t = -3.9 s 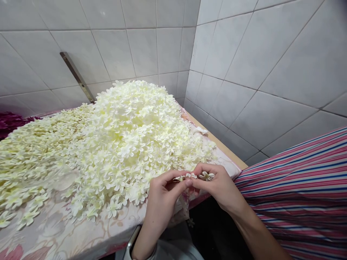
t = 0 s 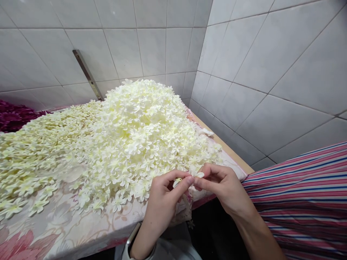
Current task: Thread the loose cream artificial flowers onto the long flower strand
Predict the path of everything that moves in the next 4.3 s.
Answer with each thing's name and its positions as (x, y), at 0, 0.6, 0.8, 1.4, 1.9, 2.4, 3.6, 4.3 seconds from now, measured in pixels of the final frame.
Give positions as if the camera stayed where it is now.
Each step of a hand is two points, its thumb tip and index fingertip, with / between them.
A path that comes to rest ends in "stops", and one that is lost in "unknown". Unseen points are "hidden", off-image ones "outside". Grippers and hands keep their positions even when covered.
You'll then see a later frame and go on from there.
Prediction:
cream artificial flower: hidden hidden hidden (188, 174) (198, 177) (198, 177) (200, 171) hidden
left hand: (192, 176)/(193, 183) (182, 167)/(181, 169) (184, 167)/(177, 164) (190, 174)/(185, 166) (195, 183)/(198, 180) (192, 180)/(196, 182) (196, 176)/(199, 176) (170, 162)/(179, 153)
right hand: (191, 182)/(205, 184) (210, 156)/(209, 156) (207, 156)/(207, 155) (195, 177)/(193, 173) (195, 183)/(206, 187) (197, 184)/(202, 187) (204, 172)/(204, 180) (197, 157)/(192, 156)

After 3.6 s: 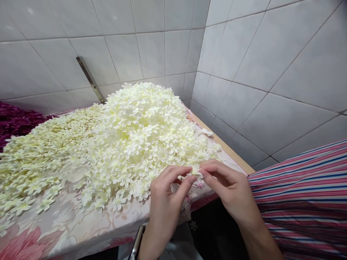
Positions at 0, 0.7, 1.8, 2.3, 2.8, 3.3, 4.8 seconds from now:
cream artificial flower: hidden hidden (5, 227) (5, 227) (5, 227) (5, 227) (15, 242)
left hand: (192, 175)/(194, 175) (166, 162)/(175, 153) (19, 246)/(24, 232) (44, 219)/(53, 212) outside/(47, 230) (52, 252)/(52, 226) (39, 238)/(49, 225)
right hand: (199, 172)/(199, 179) (193, 157)/(189, 157) unknown

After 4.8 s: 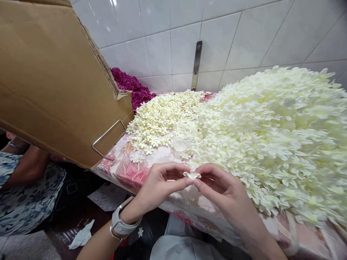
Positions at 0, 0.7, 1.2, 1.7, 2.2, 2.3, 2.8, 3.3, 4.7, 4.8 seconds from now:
cream artificial flower: (192, 175) (166, 170) (247, 190) (311, 223) (305, 225) (298, 225) (253, 216) (187, 179) (187, 161) (187, 160)
cream artificial flower: hidden (254, 176) (249, 190) (302, 221) (294, 223) (289, 224) hidden hidden hidden hidden
left hand: (193, 181)/(193, 174) (165, 170)/(169, 169) (245, 198)/(243, 195) (277, 216)/(290, 216) (274, 216)/(277, 214) (283, 225)/(291, 223) (254, 219)/(229, 221) (187, 179)/(186, 186) (190, 164)/(185, 164) (189, 162)/(184, 165)
right hand: (194, 179)/(195, 178) (248, 179)/(252, 177) (251, 195)/(244, 189) (306, 222)/(299, 218) (307, 227)/(298, 224) (292, 226)/(284, 221) (270, 226)/(265, 219) (207, 173)/(204, 179) (196, 164)/(193, 171) (200, 160)/(195, 161)

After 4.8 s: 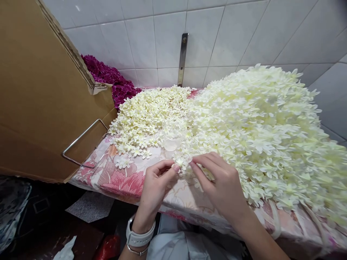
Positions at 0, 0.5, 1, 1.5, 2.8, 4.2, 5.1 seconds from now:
cream artificial flower: (181, 165) (180, 168) (178, 169) (278, 161) (336, 59) (340, 55) (327, 66)
left hand: (182, 166)/(177, 168) (185, 170)/(177, 172) (185, 171)/(177, 173) (284, 168)/(278, 171) outside/(344, 65) outside/(336, 69) outside/(326, 74)
right hand: (194, 162)/(189, 164) (193, 167)/(188, 172) (188, 172)/(184, 179) (300, 170)/(295, 180) outside/(339, 68) outside/(334, 73) (339, 63)/(322, 78)

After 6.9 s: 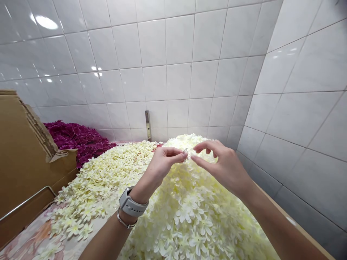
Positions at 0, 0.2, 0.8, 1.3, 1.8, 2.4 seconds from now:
left hand: (193, 154)/(190, 159) (194, 157)/(193, 161) (196, 155)/(196, 158) (191, 156)/(187, 152) (193, 154)/(189, 154) (197, 158)/(195, 152)
right hand: (193, 154)/(194, 154) (190, 156)/(190, 161) (193, 154)/(193, 162) (196, 150)/(199, 156) (194, 153)/(190, 156) (191, 157)/(195, 161)

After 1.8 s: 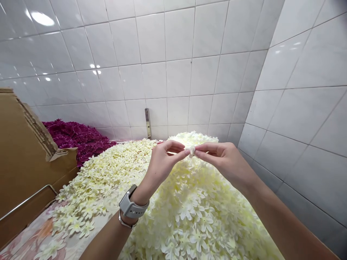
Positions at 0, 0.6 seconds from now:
right hand: (194, 151)/(191, 154) (191, 155)/(196, 159)

